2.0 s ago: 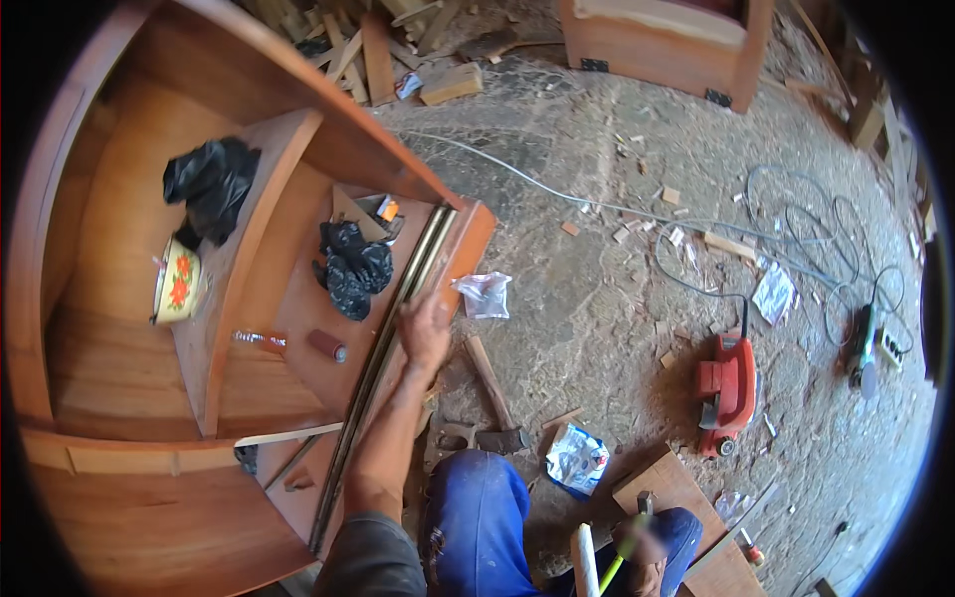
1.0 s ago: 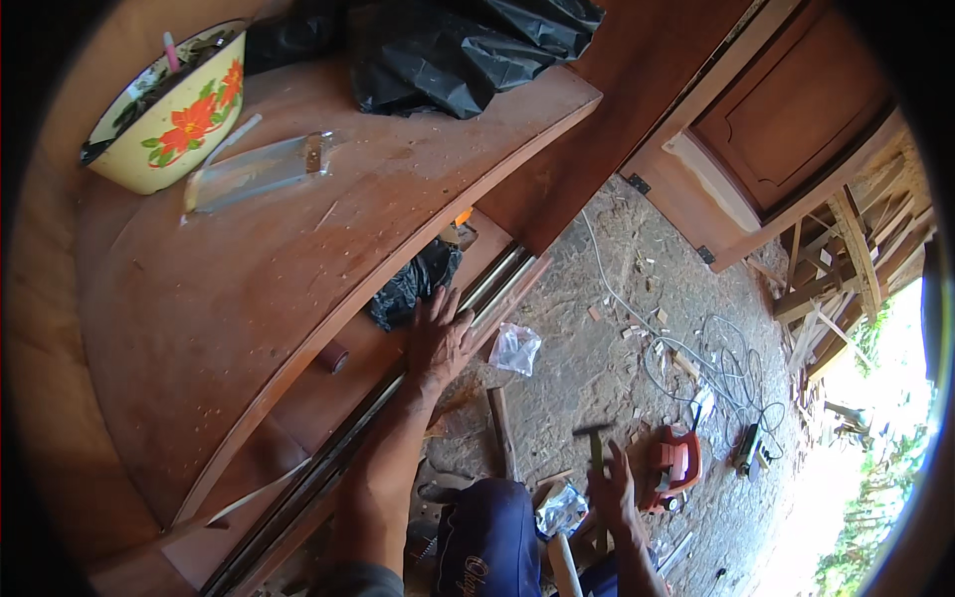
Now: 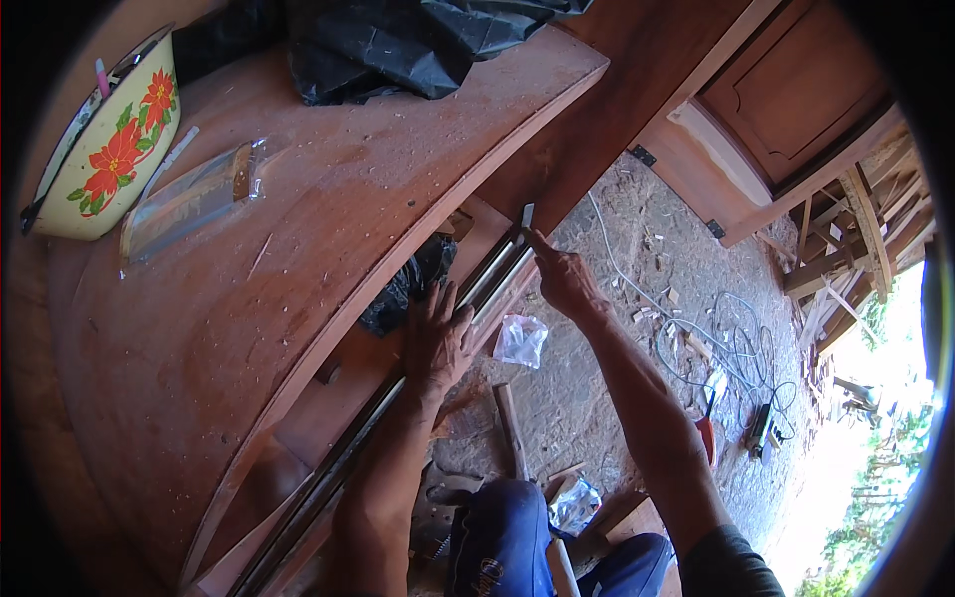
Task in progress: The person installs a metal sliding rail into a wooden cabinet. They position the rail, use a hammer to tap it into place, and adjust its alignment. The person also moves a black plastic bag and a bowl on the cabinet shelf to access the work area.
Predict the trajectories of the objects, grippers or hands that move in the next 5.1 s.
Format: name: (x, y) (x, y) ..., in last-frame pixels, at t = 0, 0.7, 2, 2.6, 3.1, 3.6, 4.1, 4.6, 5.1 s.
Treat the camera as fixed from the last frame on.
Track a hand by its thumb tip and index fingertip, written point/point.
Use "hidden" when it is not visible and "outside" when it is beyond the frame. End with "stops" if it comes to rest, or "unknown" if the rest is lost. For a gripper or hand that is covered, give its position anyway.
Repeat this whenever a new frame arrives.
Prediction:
hammer with green handle: (527, 233) (603, 398) (592, 449) stops
long double-track metal sliding rail: (373, 410) (343, 456) (297, 501) (290, 518) (296, 530) (285, 542) (284, 536) stops
left hand: (472, 328)/(467, 309) (479, 317)/(476, 293) outside outside outside stops
right hand: (546, 263)/(530, 225) (598, 413)/(611, 392) (429, 583)/(415, 576) (289, 570)/(268, 563) (297, 558)/(285, 554) (273, 579)/(257, 574) stops

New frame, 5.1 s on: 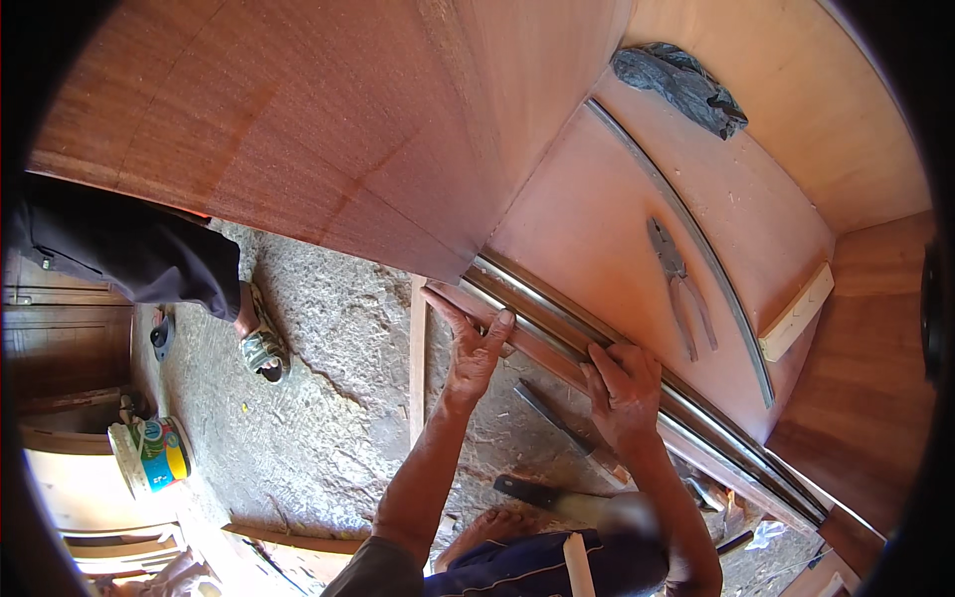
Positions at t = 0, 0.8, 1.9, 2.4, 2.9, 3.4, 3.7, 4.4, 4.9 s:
long double-track metal sliding rail: (671, 393) (672, 394) (669, 393) (667, 394) (668, 392) (683, 407) (696, 375) (712, 346) (701, 350)
left hand: (507, 315)/(425, 290) (510, 313)/(426, 289) (511, 310)/(432, 292) (515, 312)/(439, 292) (513, 311)/(436, 293) (504, 294)/(469, 270) (470, 249)/(471, 248) (485, 221)/(488, 213) (482, 233)/(486, 245)
right hand: (590, 370)/(594, 349) (590, 370)/(591, 351) (591, 372)/(591, 350) (588, 369)/(590, 349) (587, 371)/(588, 350) (578, 373)/(583, 344) (541, 487)/(559, 470) (621, 554)/(631, 545) (664, 514)/(671, 503)

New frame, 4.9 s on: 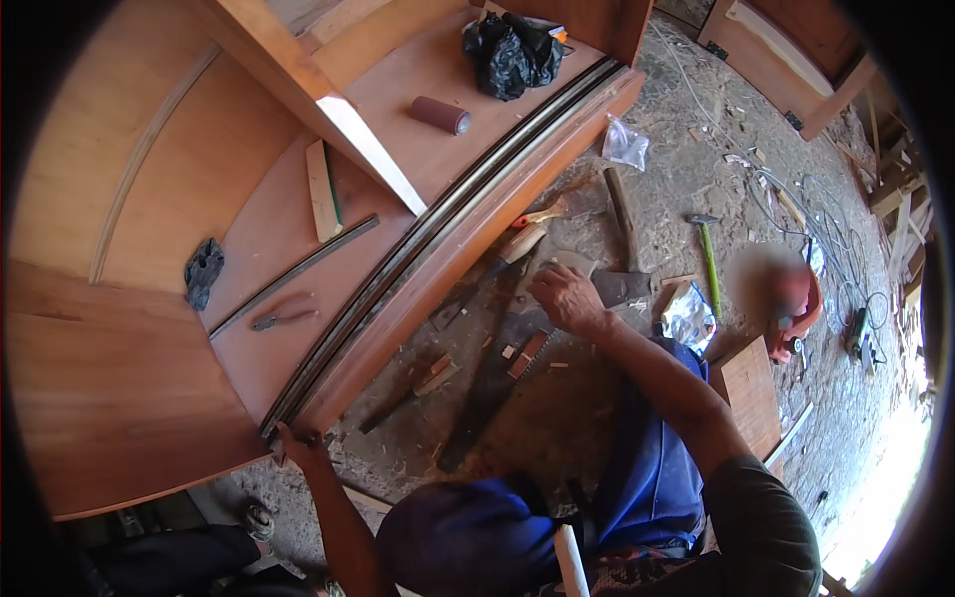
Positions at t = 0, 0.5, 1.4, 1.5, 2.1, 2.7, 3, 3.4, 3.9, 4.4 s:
long double-track metal sliding rail: (406, 251) (409, 258) (431, 250) (429, 250) (437, 250) (437, 258) (431, 260) (440, 257) (443, 258) (431, 261)
crumpled black plastic bag: (512, 55) (512, 55) (512, 55) (512, 55) (512, 55) (513, 57) (517, 57) (531, 55) (534, 57) (514, 49)
left hand: (275, 423)/(289, 421) (276, 427)/(288, 431) (286, 421)/(293, 423) (285, 423)/(291, 425) (283, 431)/(289, 433) (288, 430)/(300, 433) (285, 434)/(303, 436) (286, 439)/(297, 434) (292, 433)/(295, 427) (286, 430)/(293, 425)
right hand: (541, 299)/(531, 291) (500, 285)/(496, 286) (449, 283)/(446, 285) (444, 288)/(441, 289) (486, 145)/(481, 140) (517, 79)/(517, 70) (508, 122)/(510, 117) (466, 107)/(472, 106) (467, 94)/(473, 95) (481, 86)/(475, 84)

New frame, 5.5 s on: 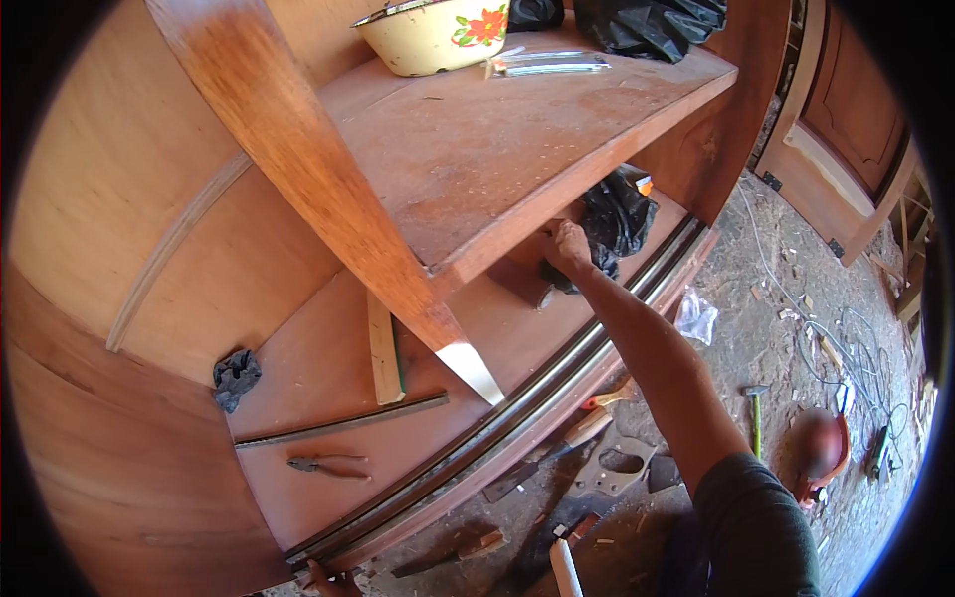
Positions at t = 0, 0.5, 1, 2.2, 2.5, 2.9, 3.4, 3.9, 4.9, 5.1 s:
long double-track metal sliding rail: (492, 421) (497, 433) (485, 412) (377, 515) (374, 513) (372, 522) (375, 515) (379, 513) (392, 501) (392, 500)
left hand: (316, 566)/(319, 560) (318, 565)/(320, 558) (311, 555)/(314, 547) (330, 546)/(310, 577) (331, 544)/(313, 578) (324, 547)/(303, 576) (334, 541)/(322, 576) stops
right hand: (537, 233)/(538, 231) (539, 229)/(544, 231) (563, 329)/(557, 333) (306, 550)/(294, 545) (308, 549)/(295, 545) (313, 551)/(296, 551) (318, 547)/(295, 547) (309, 547)/(296, 549) (310, 541)/(302, 542) (302, 544)/(294, 547)

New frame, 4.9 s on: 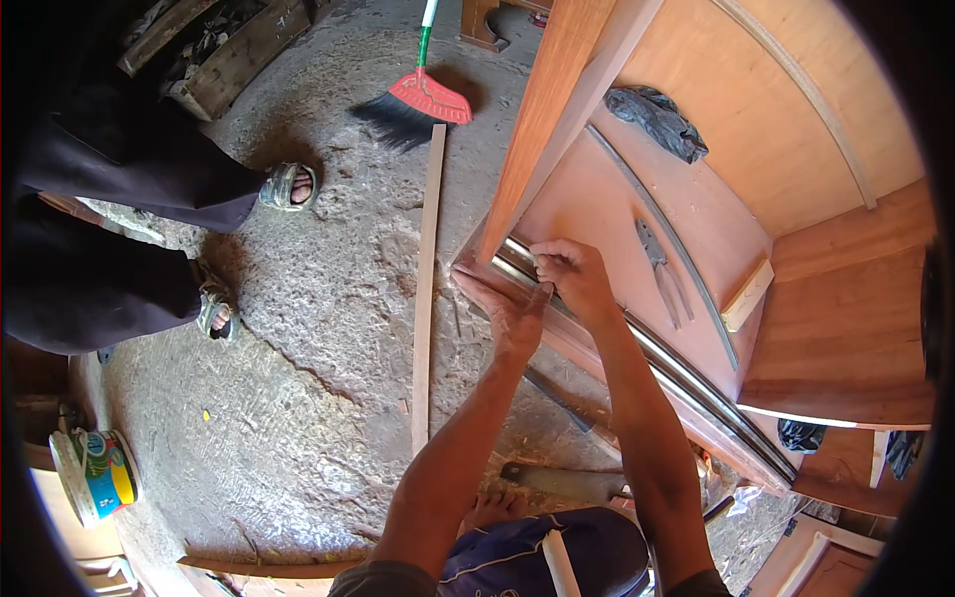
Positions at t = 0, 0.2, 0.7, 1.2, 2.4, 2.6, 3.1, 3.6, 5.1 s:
long double-track metal sliding rail: (657, 358) (656, 356) (657, 356) (659, 360) (657, 356) (658, 357) (702, 395) (694, 394) (643, 358)
right hand: (538, 262)/(528, 251) (534, 255)/(524, 244) (534, 266)/(528, 241) (539, 264)/(532, 248) (533, 276)/(526, 265) (536, 268)/(517, 246) (536, 269)/(514, 254) (537, 273)/(508, 247) (525, 262)/(525, 251)

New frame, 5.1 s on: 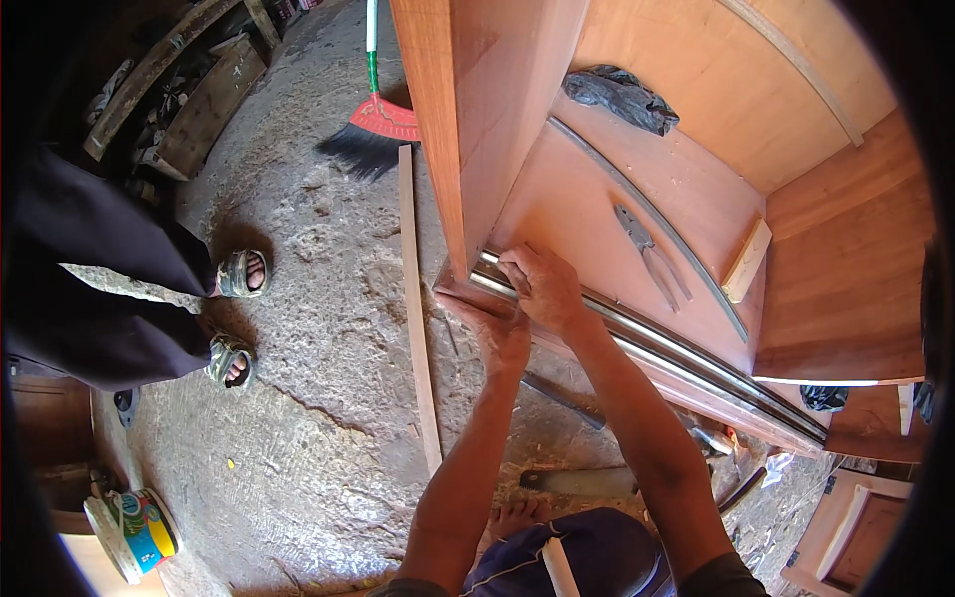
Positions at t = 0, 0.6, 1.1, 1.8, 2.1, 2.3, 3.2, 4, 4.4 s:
hammer with green handle: hidden hidden hidden hidden hidden hidden (758, 552) (715, 544) (743, 492)
left hand: (524, 298)/(439, 289) (526, 297)/(438, 292) (525, 299)/(436, 293) (494, 305)/(463, 286) (489, 279)/(488, 271) (496, 275)/(495, 270) (460, 251)/(454, 250) (475, 251)/(470, 246) (486, 264)/(485, 266)
right hand: (511, 271)/(509, 260) (510, 266)/(510, 261) (515, 273)/(510, 265) (511, 273)/(506, 266) (501, 274)/(499, 266) (499, 271)/(500, 266) (613, 393)/(618, 378) (707, 552)/(714, 553) (696, 514)/(712, 488)

